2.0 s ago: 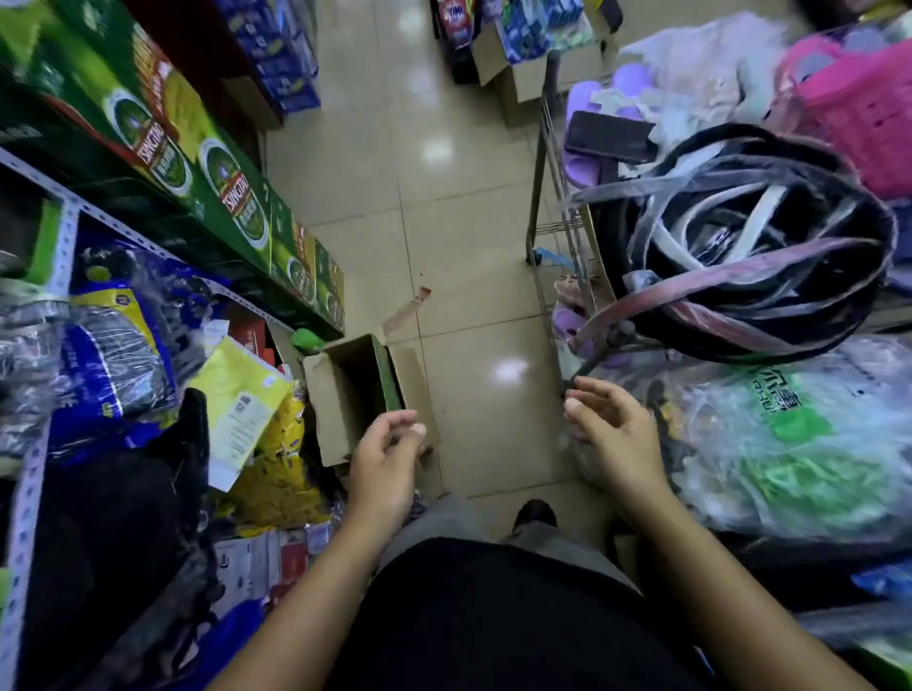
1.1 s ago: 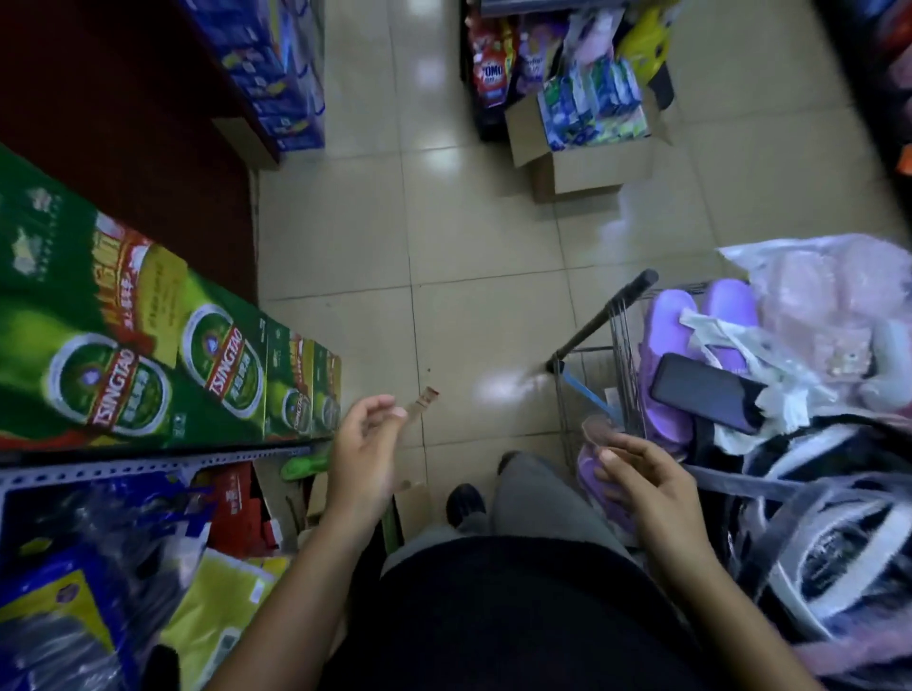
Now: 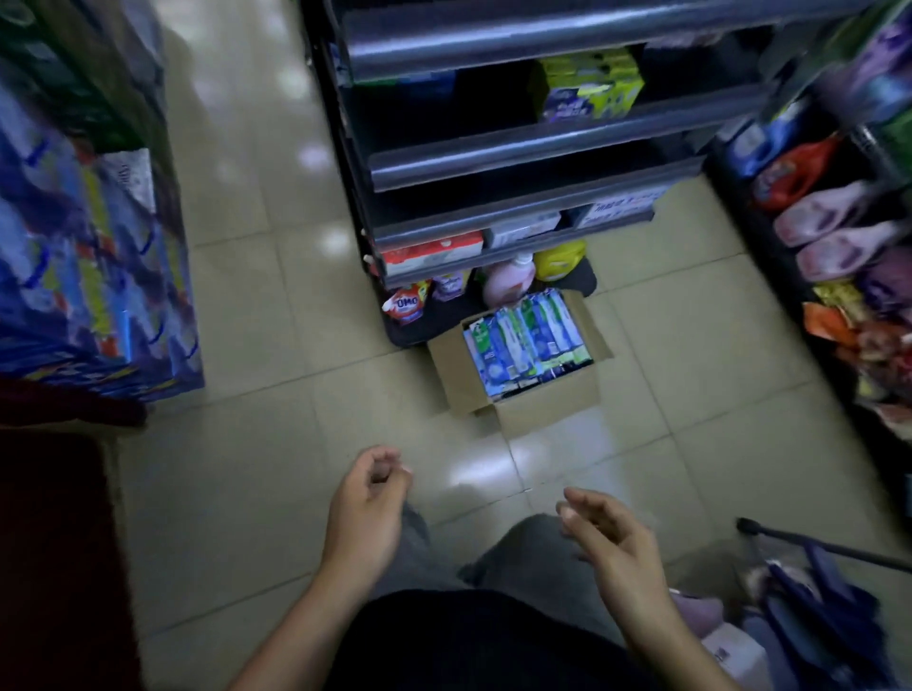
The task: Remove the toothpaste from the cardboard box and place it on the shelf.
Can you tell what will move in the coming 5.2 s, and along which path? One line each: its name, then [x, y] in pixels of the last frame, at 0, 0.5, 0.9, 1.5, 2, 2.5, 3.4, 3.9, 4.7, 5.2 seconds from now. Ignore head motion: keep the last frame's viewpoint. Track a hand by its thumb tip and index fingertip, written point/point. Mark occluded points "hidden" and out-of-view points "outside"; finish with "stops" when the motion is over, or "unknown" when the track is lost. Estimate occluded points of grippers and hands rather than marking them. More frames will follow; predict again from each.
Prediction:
green and blue Darlie toothpaste box: hidden hidden [554, 303] [516, 338] [550, 340] [560, 344] [598, 291] [646, 195] [444, 130] [433, 133]
green and blue Darlie toothpaste box: hidden hidden [498, 342] [498, 342] [498, 342] [489, 346] [571, 304] [566, 251] [376, 167] [368, 161]
left hand: [408, 466]/[404, 459] [549, 371]/[547, 359] [559, 350]/[557, 340] [527, 359]/[517, 365] [518, 359]/[514, 363] [497, 362]/[487, 372] [609, 304]/[585, 294] [609, 243]/[572, 236] [424, 193]/[396, 165] [407, 190]/[387, 170]
right hand: [563, 517]/[562, 500] [655, 374]/[650, 362] [612, 306]/[608, 298] [531, 334]/[532, 330] [556, 327]/[549, 325] [564, 330]/[558, 326] [594, 273]/[585, 278] [674, 224]/[684, 201] [493, 133]/[506, 105] [476, 128]/[490, 112]

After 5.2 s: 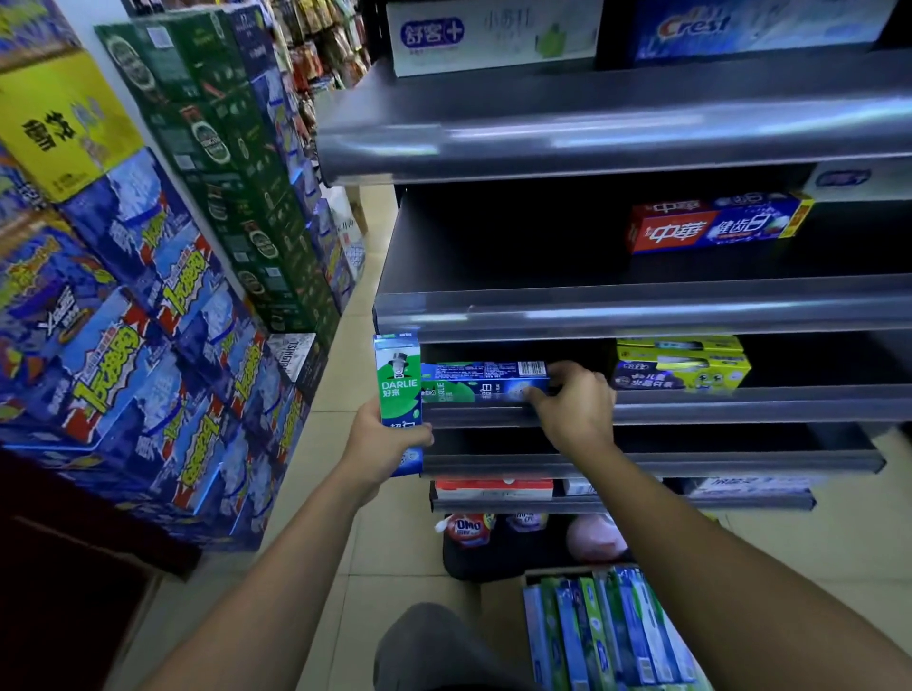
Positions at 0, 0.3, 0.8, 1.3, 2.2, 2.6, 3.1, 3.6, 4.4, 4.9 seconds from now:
green and blue Darlie toothpaste box: [400, 402] [389, 427] [450, 449] [479, 371] [474, 351] stops
green and light blue Darlie toothpaste box: [571, 635] [571, 635] [571, 635] [571, 635] [571, 635] [571, 635] [572, 631] [609, 660] [675, 675] [692, 677]
left hand: [434, 436]/[421, 412] [434, 455]/[408, 427] [452, 435]/[437, 427] [423, 383]/[405, 364] [417, 410]/[395, 388] [578, 676]/[571, 662] [595, 683]/[563, 676] outside [612, 690]/outside [658, 664]/[622, 634]
right hand: [528, 384]/[550, 369] [545, 400]/[558, 384] [517, 494]/[527, 468] [542, 372]/[558, 355] [591, 406]/[600, 399] [728, 631]/[731, 626] outside outside outside outside

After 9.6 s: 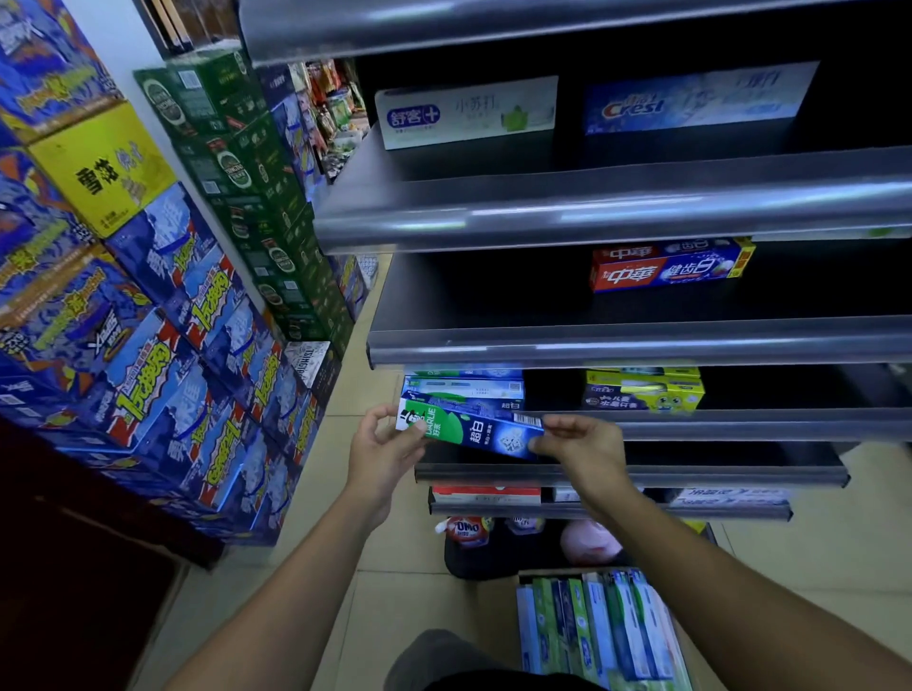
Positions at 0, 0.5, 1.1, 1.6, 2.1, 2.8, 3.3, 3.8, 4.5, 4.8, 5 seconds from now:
green and dark blue Darlie toothpaste box: [470, 427] [463, 385] [459, 375] stops
green, blue and white Darlie toothpaste box: [627, 624] [627, 624] [627, 624] [627, 624] [627, 624] [624, 623] [676, 656] outside [715, 607] [705, 545] [682, 527]
green, blue and white Darlie toothpaste box: [651, 624] [651, 624] [651, 624] [651, 624] [651, 624] [651, 624] [651, 624] [640, 622] [617, 633] [633, 622] [642, 641]
left hand: [424, 425]/[406, 413] [415, 395]/[404, 389] [413, 380]/[402, 378] [455, 555]/[453, 547] outside [640, 683]/[632, 690] outside [618, 575]/[653, 564] [619, 616]/[608, 611] [586, 567]/[587, 544] [583, 550]/[584, 527]
right hand: [528, 448]/[541, 426] [514, 397]/[535, 377] [508, 378]/[522, 381] [662, 526]/[660, 516] outside outside outside outside [760, 647]/[744, 631] [769, 566]/[764, 546] [761, 526]/[771, 505]

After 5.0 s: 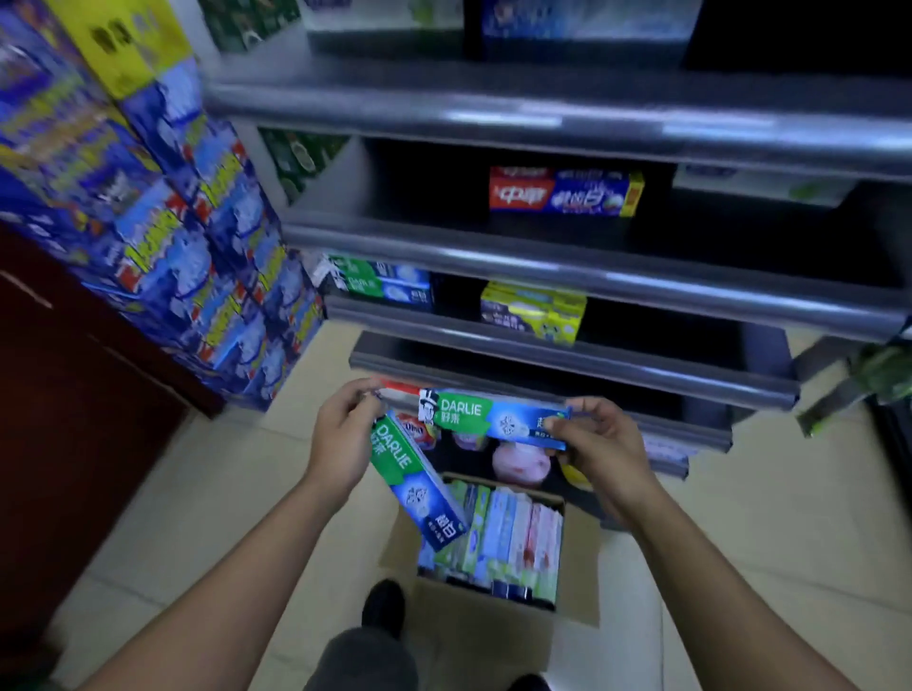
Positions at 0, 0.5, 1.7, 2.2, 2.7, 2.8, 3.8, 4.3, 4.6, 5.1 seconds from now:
green, blue and white Darlie toothpaste box: [492, 417] [396, 335] [372, 293] stops
green, blue and white Darlie toothpaste box: [413, 482] [351, 399] [336, 331] [354, 303] [359, 275] [361, 279] [370, 277] stops
left hand: [382, 405]/[393, 391] [314, 331]/[320, 341] [300, 287]/[313, 277] [314, 275]/[318, 276] [319, 266]/[313, 257] [320, 271]/[316, 256] [320, 351]/[314, 334] [404, 563]/[404, 554] [421, 566]/[413, 557] [434, 561]/[419, 548]
right hand: [545, 426]/[563, 412] [437, 341]/[453, 328] [413, 289]/[429, 290] [383, 327]/[401, 310] [409, 296]/[411, 282] [409, 295]/[410, 283] [437, 350]/[436, 346] [528, 573]/[522, 567] [504, 606]/[500, 596] [485, 620]/[487, 615]

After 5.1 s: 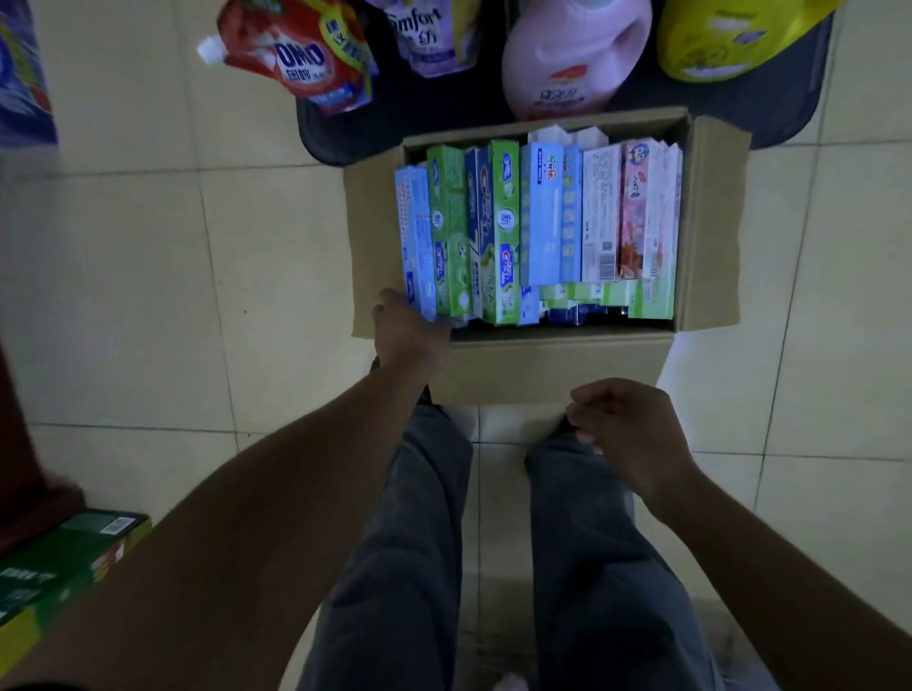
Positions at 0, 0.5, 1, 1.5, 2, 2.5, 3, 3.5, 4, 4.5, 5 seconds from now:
blue Crest toothpaste box: [416, 242] [398, 296] [476, 348] [576, 351] [643, 362] hidden hidden hidden hidden hidden hidden
green Crest toothpaste box: [449, 234] [449, 234] [449, 234] [448, 226] [382, 342] hidden hidden hidden hidden hidden hidden
left hand: [444, 320]/[410, 308] [415, 362]/[400, 372] [478, 395]/[463, 417] [470, 294]/[443, 294] [362, 357]/[341, 363] unknown
right hand: [571, 412]/[573, 402] [526, 389]/[528, 378] [500, 417]/[511, 357] [642, 377]/[641, 360] [738, 400]/[745, 368] unknown

